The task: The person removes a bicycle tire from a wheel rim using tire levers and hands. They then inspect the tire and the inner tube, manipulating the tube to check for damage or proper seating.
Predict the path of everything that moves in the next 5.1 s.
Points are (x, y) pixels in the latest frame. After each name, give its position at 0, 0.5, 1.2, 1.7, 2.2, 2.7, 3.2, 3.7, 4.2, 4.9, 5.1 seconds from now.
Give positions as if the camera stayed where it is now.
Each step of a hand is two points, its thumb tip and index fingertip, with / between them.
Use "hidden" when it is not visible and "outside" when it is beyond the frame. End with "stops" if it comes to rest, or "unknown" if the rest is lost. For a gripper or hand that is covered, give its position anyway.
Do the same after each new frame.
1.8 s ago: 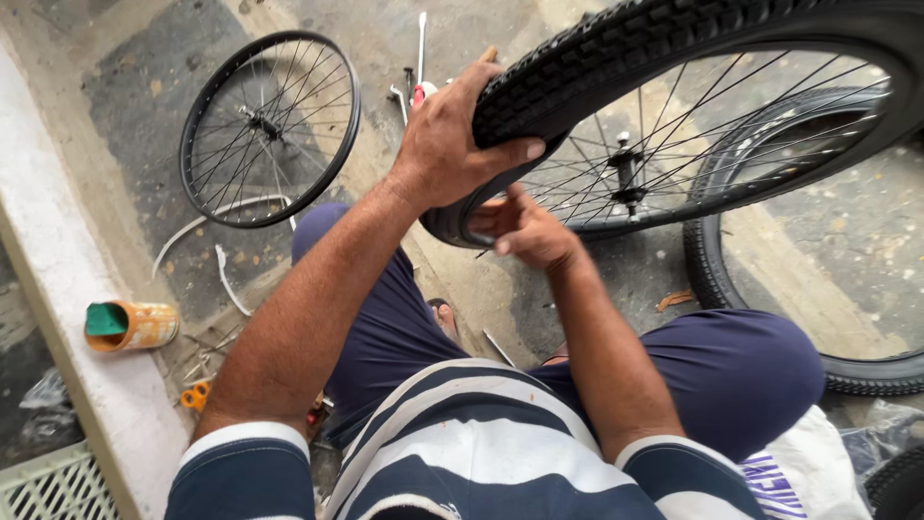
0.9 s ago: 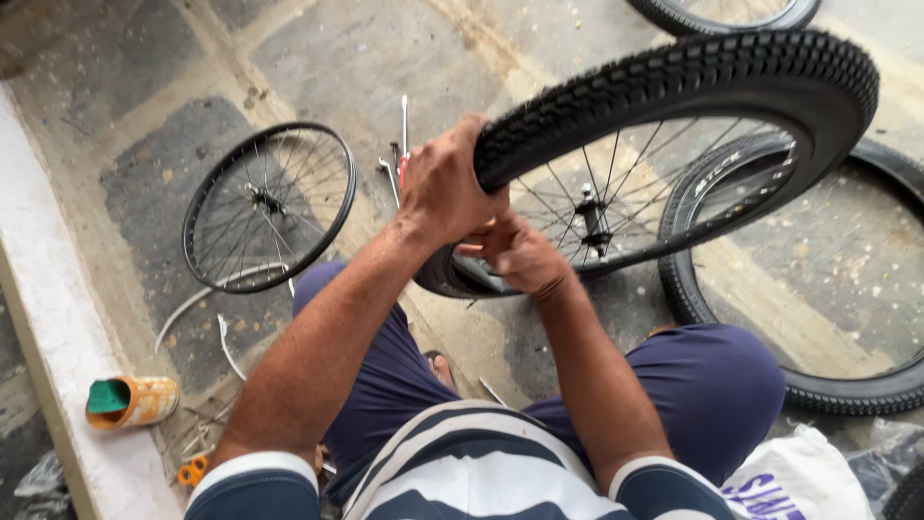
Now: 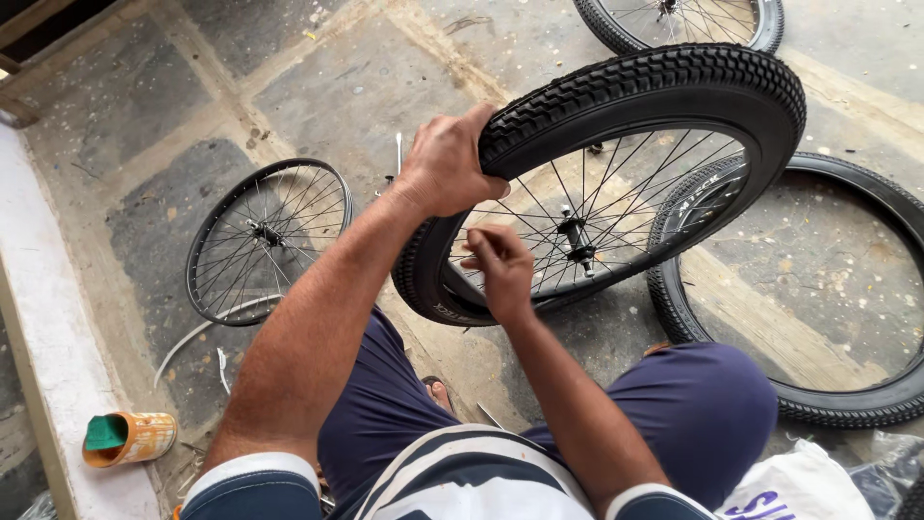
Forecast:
spoked bicycle wheel with black tire: (595, 195) (595, 201) (586, 201) (595, 205) (599, 206) (594, 206) (593, 210) (600, 215) (597, 215) (603, 208) (602, 206)
left hand: (499, 187)/(490, 137) (500, 209)/(508, 157) (489, 208)/(460, 159) (491, 201)/(464, 150) (497, 199)/(476, 153) (498, 192)/(481, 146) (498, 229)/(464, 146) (471, 220)/(455, 155) (479, 222)/(467, 156) (482, 220)/(479, 153) (486, 225)/(480, 156)
right hand: (473, 231)/(471, 222) (444, 238)/(458, 216) (497, 214)/(520, 175) (488, 297)/(483, 294) (460, 329)/(455, 286) (455, 316)/(441, 267) (501, 285)/(484, 236) (467, 279)/(447, 242) (453, 329)/(441, 300) (468, 259)/(460, 244) (461, 258)/(456, 249)

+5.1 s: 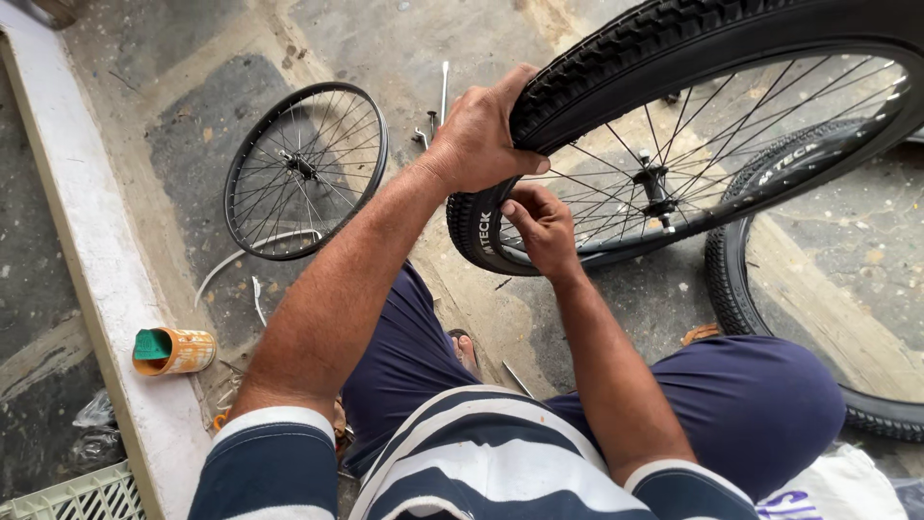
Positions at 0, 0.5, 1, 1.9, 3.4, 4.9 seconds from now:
spoked bicycle wheel with black tire: (676, 152) (678, 152) (674, 145) (657, 153) (572, 191) (616, 184)
left hand: (541, 166)/(544, 84) (553, 178)/(558, 108) (585, 104)/(554, 89) (529, 180)/(496, 110) (474, 249)/(456, 251) (593, 342)/(594, 338)
right hand: (507, 202)/(501, 192) (495, 204)/(491, 195) (500, 193)/(497, 187) (493, 268)/(483, 218) (625, 316)/(626, 309) (653, 314)/(660, 286)

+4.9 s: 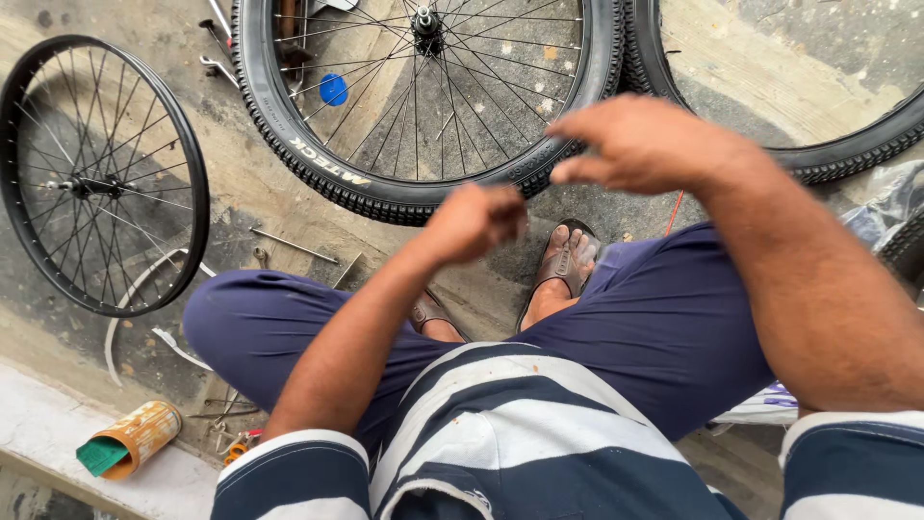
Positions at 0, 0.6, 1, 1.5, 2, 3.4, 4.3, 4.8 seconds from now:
spoked bicycle wheel with black tire: (427, 32) (427, 56) (441, 64) (435, 92) (439, 90) (414, 63) stops
metal tire lever: hidden (584, 110) (609, 120) (653, 144) (519, 153) (369, 183) (354, 177) (367, 192)
left hand: (517, 228)/(516, 222) (482, 233)/(466, 201) (444, 225)/(442, 206) (449, 244)/(438, 209) (451, 253)/(442, 230) (314, 153)/(280, 143) (316, 149)/(299, 142) (319, 150)/(306, 143)
right hand: (558, 178)/(551, 130) (594, 120)/(596, 111) (620, 131)/(624, 119) (659, 159)/(665, 150) (534, 175)/(531, 153) (345, 168)/(347, 190) (330, 162)/(341, 184) (363, 190)/(369, 198)

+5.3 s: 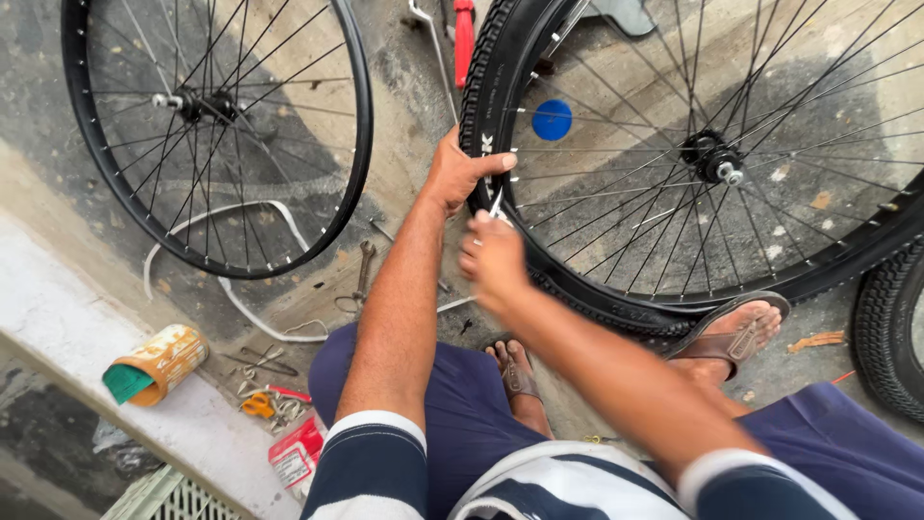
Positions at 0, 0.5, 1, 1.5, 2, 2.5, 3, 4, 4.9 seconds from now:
spoked bicycle wheel with black tire: (707, 152) (702, 151) (705, 148) (699, 124) (675, 142) (697, 145) (696, 151) (692, 150) (705, 141)
metal tire lever: (492, 217) (482, 217) (486, 230) (572, 243) (574, 279) (603, 286) (569, 260) (563, 254) (532, 300)
left hand: (510, 164)/(493, 138) (495, 129)/(491, 142) (507, 143)/(472, 131) (520, 215)/(513, 111) (525, 242)/(511, 147) (521, 231)/(515, 133) (514, 234)/(521, 125) (514, 235)/(520, 127) (511, 226)/(524, 118)
right hand: (478, 215)/(471, 227) (472, 213)/(454, 235) (471, 238)/(467, 257) (562, 243)/(566, 261) (538, 265)/(563, 295) (572, 278)/(586, 298) (547, 250)/(567, 274) (559, 254)/(560, 265) (525, 307)/(538, 311)

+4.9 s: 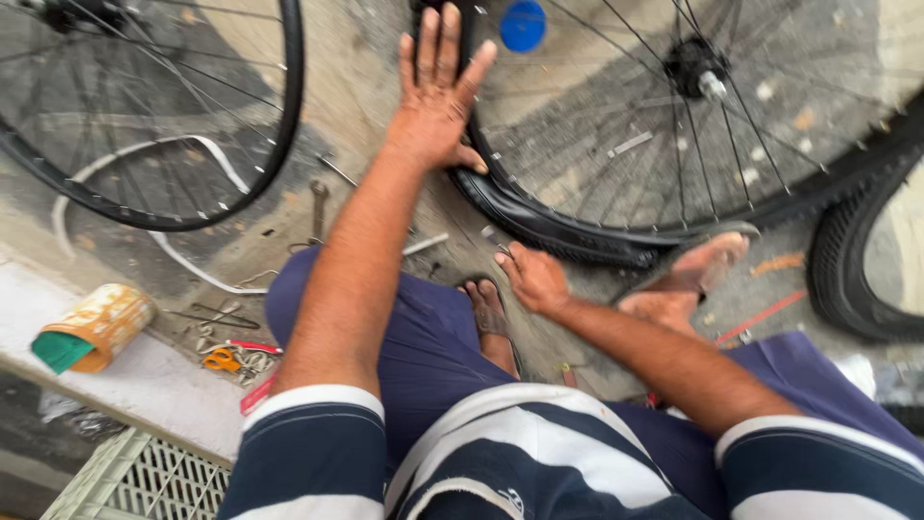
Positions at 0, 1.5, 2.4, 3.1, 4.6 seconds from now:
spoked bicycle wheel with black tire: (693, 65) (681, 89) (669, 81) (752, 66) (744, 75)
metal tire lever: (505, 248) (575, 241) (564, 228) (602, 205) (594, 241)
left hand: (480, 170)/(491, 41) (527, 266)/(545, 231) (529, 263)/(539, 231) (533, 177)/(567, 62) (522, 179)/(566, 64)
right hand: (498, 256)/(512, 260) (567, 246)/(570, 263) (554, 234)/(561, 249) (602, 215)/(587, 202) (598, 254)/(612, 249)

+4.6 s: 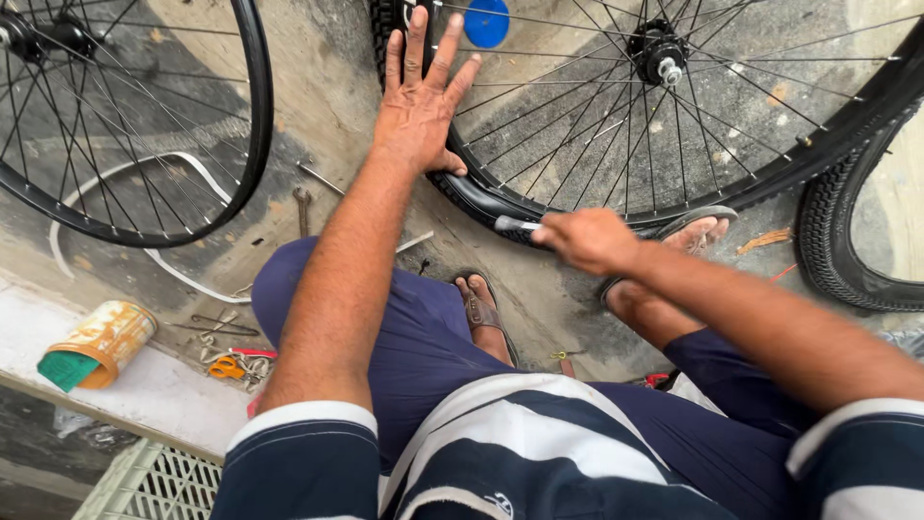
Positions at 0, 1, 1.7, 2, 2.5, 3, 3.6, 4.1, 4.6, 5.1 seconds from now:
spoked bicycle wheel with black tire: (655, 51) (677, 84) (669, 72) (680, 75) (678, 84) (681, 88) (683, 76) (677, 66) (673, 74) (673, 77)
metal tire lever: (534, 227) (536, 232) (481, 263) (463, 274) (556, 207) (542, 215) (530, 222) (523, 245) (563, 221) (577, 224)
left hand: (455, 170)/(481, 52) (487, 213)/(510, 125) (486, 212)/(506, 123) (486, 215)/(508, 125) (486, 217)/(509, 126) (487, 219)/(510, 129) (488, 208)/(510, 119) (488, 201)/(507, 110) stops
right hand: (538, 240)/(553, 233) (549, 236)/(536, 244) (443, 276)/(430, 259) (490, 293)/(490, 279) (572, 216)/(570, 207) (563, 217)/(553, 218) (536, 244)/(532, 242) (512, 255)/(526, 263) (564, 223)/(584, 229) (583, 229)/(600, 223)

